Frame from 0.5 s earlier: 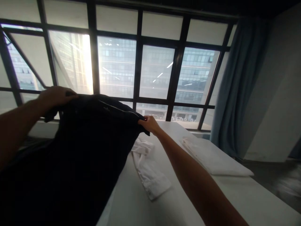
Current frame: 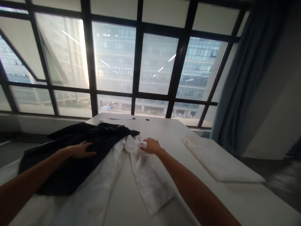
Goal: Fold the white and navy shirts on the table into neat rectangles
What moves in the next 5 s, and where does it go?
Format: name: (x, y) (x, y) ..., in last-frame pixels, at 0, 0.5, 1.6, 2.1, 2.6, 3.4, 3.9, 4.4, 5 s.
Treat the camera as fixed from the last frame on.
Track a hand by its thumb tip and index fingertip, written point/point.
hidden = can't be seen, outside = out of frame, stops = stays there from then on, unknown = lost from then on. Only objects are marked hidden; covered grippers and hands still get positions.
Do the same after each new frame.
navy shirt: (64, 158) (70, 150) stops
white long-sleeved shirt: (221, 159) (227, 160) (141, 188) (147, 222) outside outside outside outside outside
right hand: (141, 147)/(143, 141) (197, 149)/(197, 149) (167, 182)/(165, 168) (197, 197)/(183, 178) outside/(186, 225) (206, 198)/(209, 201) outside (223, 171)/(221, 159) (217, 168)/(212, 164)

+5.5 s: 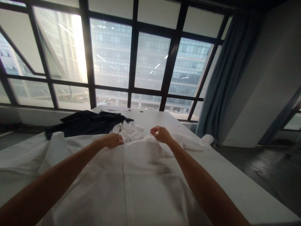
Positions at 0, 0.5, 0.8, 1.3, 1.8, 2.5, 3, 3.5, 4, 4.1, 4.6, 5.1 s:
white long-sleeved shirt: (132, 182) (130, 170) (128, 160) (129, 162) (132, 158) (134, 177) (135, 177) (135, 175) (135, 174) (135, 174) (136, 174) (134, 172)
left hand: (121, 142)/(121, 141) (124, 133)/(124, 133) (125, 115)/(125, 118) (123, 123)/(125, 119) (128, 119)/(129, 116) (131, 144)/(131, 145) (130, 145)/(136, 143) (132, 145)/(138, 144) (133, 142)/(133, 144) (133, 142)/(133, 144) (129, 138)/(130, 138) (132, 136)/(134, 132)
right hand: (152, 132)/(151, 132) (142, 133)/(140, 132) (141, 119)/(141, 121) (141, 127)/(141, 124) (140, 119)/(145, 113) (135, 144)/(137, 144) (135, 143)/(136, 145) (137, 142)/(137, 145) (136, 142)/(137, 144) (136, 142)/(137, 144) (143, 137)/(143, 138) (133, 151)/(137, 152)

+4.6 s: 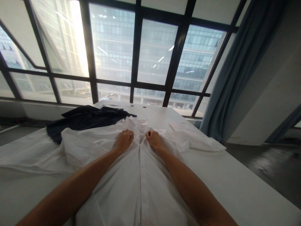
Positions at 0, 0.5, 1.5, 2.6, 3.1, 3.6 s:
white long-sleeved shirt: (140, 173) (138, 172) (141, 160) (142, 163) stops
left hand: (132, 135)/(134, 135) (135, 133)/(137, 129) (134, 145)/(134, 146) (142, 147)/(142, 150) (140, 151)/(139, 153) (140, 150)/(140, 153)
right hand: (147, 134)/(147, 136) (137, 149)/(141, 150) (140, 151)/(144, 154) (145, 148)/(146, 150) (144, 150)/(145, 153) (144, 149)/(146, 154)

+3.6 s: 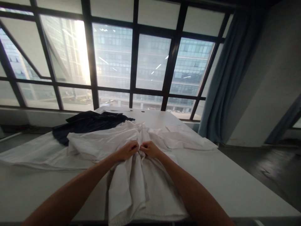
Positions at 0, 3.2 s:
white long-sleeved shirt: (139, 161) (97, 133)
left hand: (137, 148)/(137, 151) (103, 124)/(101, 121)
right hand: (141, 148)/(142, 152) (121, 128)/(128, 122)

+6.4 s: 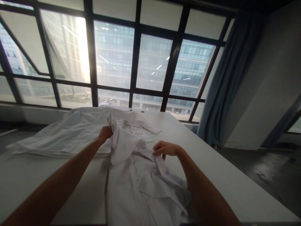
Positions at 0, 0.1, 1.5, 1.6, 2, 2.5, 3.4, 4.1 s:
white short-sleeved shirt: (139, 176) (140, 176) (139, 172) (141, 174) (140, 174) (137, 169) (137, 165) (139, 158)
left hand: (115, 132)/(115, 133) (116, 131)/(115, 129) (102, 140)/(107, 142) (110, 139)/(116, 140) (125, 144)/(124, 141) (71, 123)/(72, 118) (118, 129)/(116, 126) (132, 156)/(134, 152)
right hand: (152, 157)/(155, 158) (159, 161)/(162, 160) (171, 135)/(171, 135) (166, 135)/(165, 136) (146, 147)/(148, 147) (190, 137)/(192, 134) (165, 138)/(163, 137) (138, 151)/(141, 150)

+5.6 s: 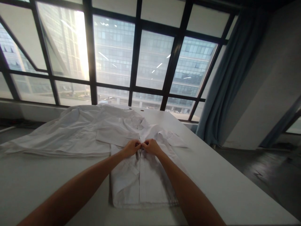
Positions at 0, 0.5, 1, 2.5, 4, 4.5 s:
white short-sleeved shirt: (141, 162) (142, 161) (143, 165) (144, 168) (147, 168) (100, 131)
left hand: (141, 145)/(141, 147) (138, 141)/(138, 144) (137, 139)/(138, 140) (141, 144)/(138, 149) (127, 135)/(125, 131) unknown
right hand: (143, 144)/(143, 148) (147, 144)/(147, 148) (149, 145)/(150, 146) (142, 144)/(144, 145) (169, 147)/(170, 141) (153, 112)/(154, 111)

